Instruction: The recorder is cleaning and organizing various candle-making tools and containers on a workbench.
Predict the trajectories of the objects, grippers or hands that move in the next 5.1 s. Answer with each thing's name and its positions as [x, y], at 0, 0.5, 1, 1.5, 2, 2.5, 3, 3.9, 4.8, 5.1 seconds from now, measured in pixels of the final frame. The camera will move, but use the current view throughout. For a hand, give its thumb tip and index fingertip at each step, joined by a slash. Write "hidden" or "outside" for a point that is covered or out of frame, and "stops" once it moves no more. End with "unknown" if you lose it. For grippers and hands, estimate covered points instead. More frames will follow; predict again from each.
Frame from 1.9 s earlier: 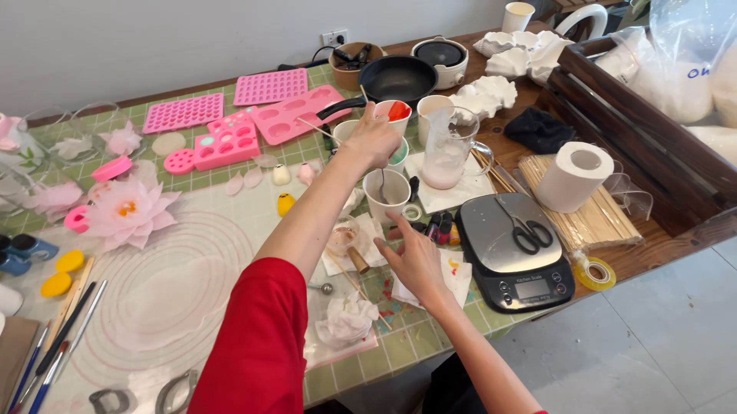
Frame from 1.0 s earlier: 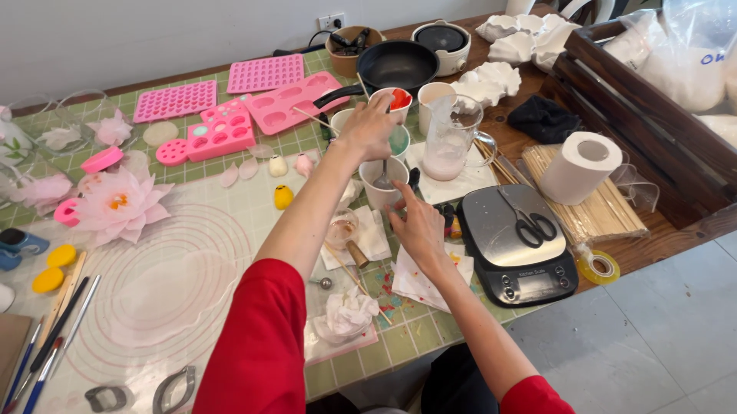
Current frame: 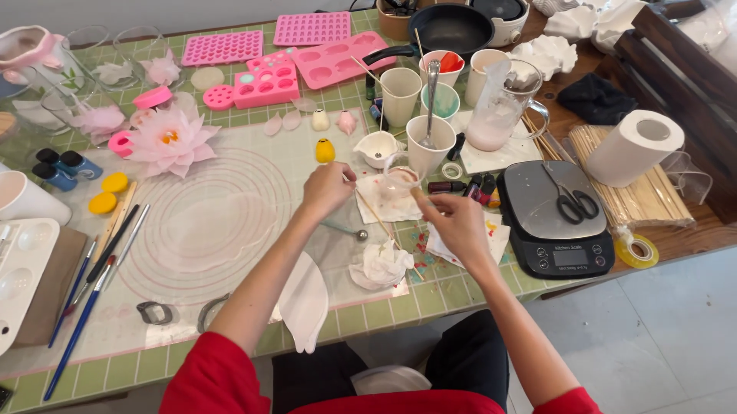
small glass cup with wooden handle: [401, 178] [444, 188] [442, 196] [457, 195] [477, 190] [490, 182] [502, 161] [463, 191] [449, 202] [444, 203]
flat stained paper towel: [387, 198] [387, 198] [389, 195] [397, 191] [394, 176] [361, 147] [459, 188] [477, 234] stops
thin wooden skewer: [375, 216] [405, 243] stops
left hand: [351, 187]/[353, 181] [354, 222]/[357, 221] [351, 192]/[354, 185] [377, 175]/[370, 167] [372, 160]/[375, 140] [333, 128]/[344, 125] [433, 172]/[436, 164] [383, 221]/[395, 205] [367, 207]/[383, 196] [362, 213]/[379, 201]
right hand: [421, 202]/[424, 202] [462, 225]/[462, 223] [459, 232]/[460, 229] [476, 231]/[477, 227] [497, 226]/[497, 223] [511, 218]/[510, 215] [521, 203]/[520, 200] [484, 227]/[482, 223] [467, 235]/[468, 230] [463, 236]/[463, 232]

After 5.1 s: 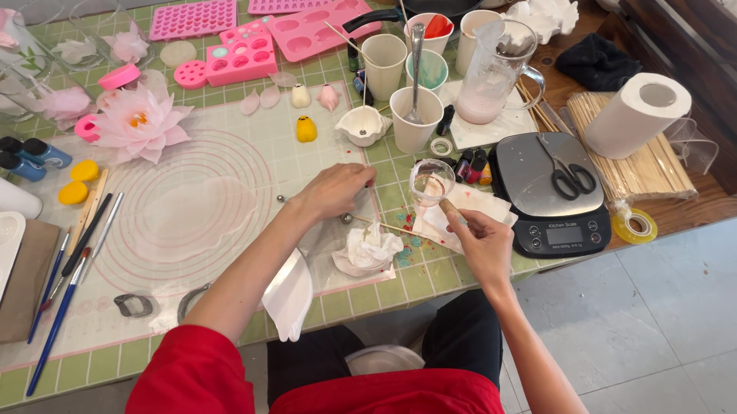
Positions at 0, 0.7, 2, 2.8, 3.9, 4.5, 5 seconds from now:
small glass cup with wooden handle: [432, 183] [430, 186] [435, 179] [471, 178] [410, 209] [427, 200] [436, 208]
crumpled white tissue: [367, 248] [367, 248] [367, 248] [370, 250] [404, 241] [376, 225] [325, 152]
left hand: [347, 196]/[364, 182] [356, 181]/[370, 172] [344, 180]/[361, 168] [366, 265]/[353, 239] [387, 218]/[407, 204] [363, 222]/[383, 210] [320, 162]/[322, 143]
right hand: [452, 217]/[452, 212] [450, 221]/[451, 216] [456, 214]/[454, 211] [496, 214]/[494, 211] [443, 249]/[439, 239] [461, 240]/[454, 237] [466, 242]/[462, 239]

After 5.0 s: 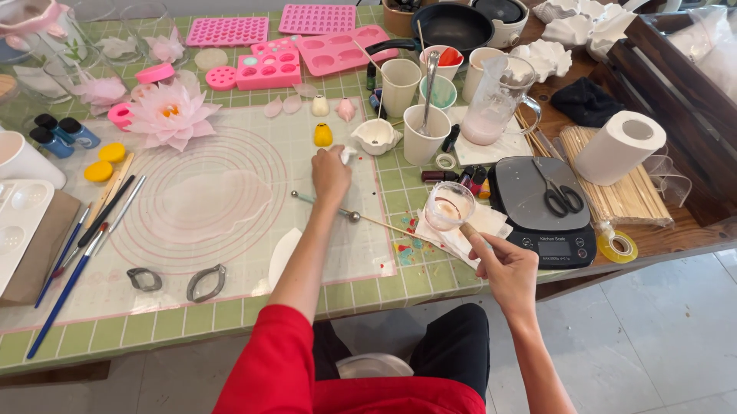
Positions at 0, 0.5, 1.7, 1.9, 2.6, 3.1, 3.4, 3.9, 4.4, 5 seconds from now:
small glass cup with wooden handle: [449, 207] [450, 210] [457, 209] [461, 207] [537, 157] [549, 135] [549, 133] [526, 132] [501, 133] [505, 128]
crumpled white tissue: [347, 154] [363, 163] [387, 168] [398, 179] [413, 175] [438, 156] stops
glass pitcher with pink wax: [495, 100] [495, 100] [495, 100] [495, 100] [495, 100] [495, 100] [495, 100] [500, 92] [506, 89] [515, 80]
left hand: [340, 164]/[343, 147] [355, 186]/[360, 173] [376, 180]/[388, 166] [384, 195]/[396, 182] [410, 178]/[398, 168] [513, 101]/[530, 19] [517, 98]/[536, 18] [519, 91]/[514, 42] [523, 88]/[513, 50] [533, 78]/[517, 50]
right hand: [475, 239]/[471, 238] [475, 242]/[470, 241] [481, 242]/[476, 241] [483, 242]/[479, 241] [556, 191]/[550, 192] [562, 165]/[553, 168] [563, 163]/[554, 166] [543, 163]/[538, 163] [516, 157]/[510, 159] [521, 155]/[515, 156]

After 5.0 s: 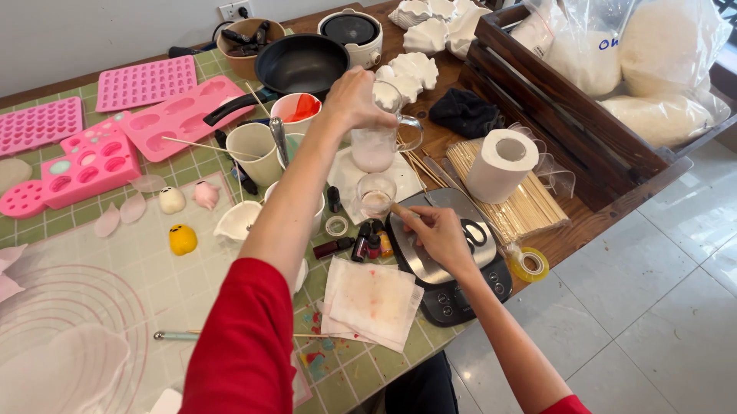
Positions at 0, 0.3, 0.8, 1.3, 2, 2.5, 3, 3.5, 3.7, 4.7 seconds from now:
small glass cup with wooden handle: [377, 195] [384, 184] [354, 189] [343, 200] stops
crumpled white tissue: [302, 275] [302, 275] [302, 275] [274, 295] [208, 258] [235, 276] [260, 267] [263, 263] [265, 260] [261, 289]
left hand: [392, 125]/[368, 96] [413, 124]/[375, 91] [352, 112]/[338, 95] [270, 306]/[271, 271] [214, 265]/[210, 253] [229, 288]/[235, 277] [258, 297]/[280, 272] [257, 302]/[286, 269] [260, 296]/[285, 261] [244, 324]/[265, 300]
right hand: [404, 214]/[401, 212] [408, 202]/[406, 205] [376, 202]/[387, 205] [376, 216]/[393, 204] [341, 335]/[340, 325] stops

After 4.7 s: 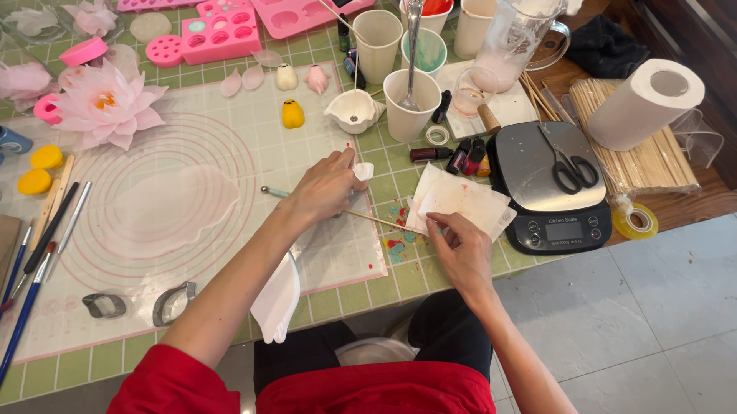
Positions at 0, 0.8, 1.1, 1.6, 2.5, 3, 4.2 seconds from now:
crumpled white tissue: [363, 171] [367, 173] [373, 176] [376, 171] [314, 142] [326, 134] [303, 140]
thin wooden skewer: [386, 222] [386, 222] [386, 222] [386, 222] [386, 222] [386, 222] [364, 221]
left hand: [339, 201]/[361, 186] [357, 185]/[365, 183] [363, 180]/[369, 177] [362, 175]/[366, 176] [322, 148]/[321, 125] [318, 147]/[323, 131] [305, 136]/[308, 134]
right hand: [430, 224]/[431, 217] [430, 224]/[430, 218] [430, 224]/[430, 218] [428, 224]/[429, 218] [429, 226]/[429, 219] [426, 225]/[427, 219] [382, 230]/[381, 224]

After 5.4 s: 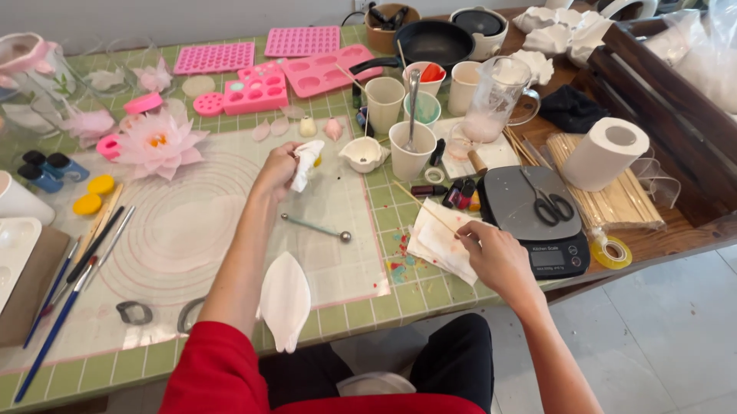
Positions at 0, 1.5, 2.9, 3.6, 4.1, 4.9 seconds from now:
crumpled white tissue: [306, 163] [375, 195] [325, 173] [309, 175] [303, 202] [366, 238]
thin wooden skewer: [433, 214] [413, 194] [560, 180] hidden hidden hidden
teal metal ball-tipped tool: [314, 227] [314, 227] [314, 227] [314, 227] [398, 193] [386, 199]
left hand: [305, 157]/[314, 152] [374, 200]/[371, 184] [321, 175]/[322, 169] [304, 179]/[313, 176] [298, 207]/[299, 197] [358, 247]/[361, 242]
right hand: [464, 242]/[461, 238] [444, 224]/[442, 221] [576, 206]/[581, 206] [365, 236]/[368, 223] [410, 211]/[415, 208] [403, 221]/[409, 218]

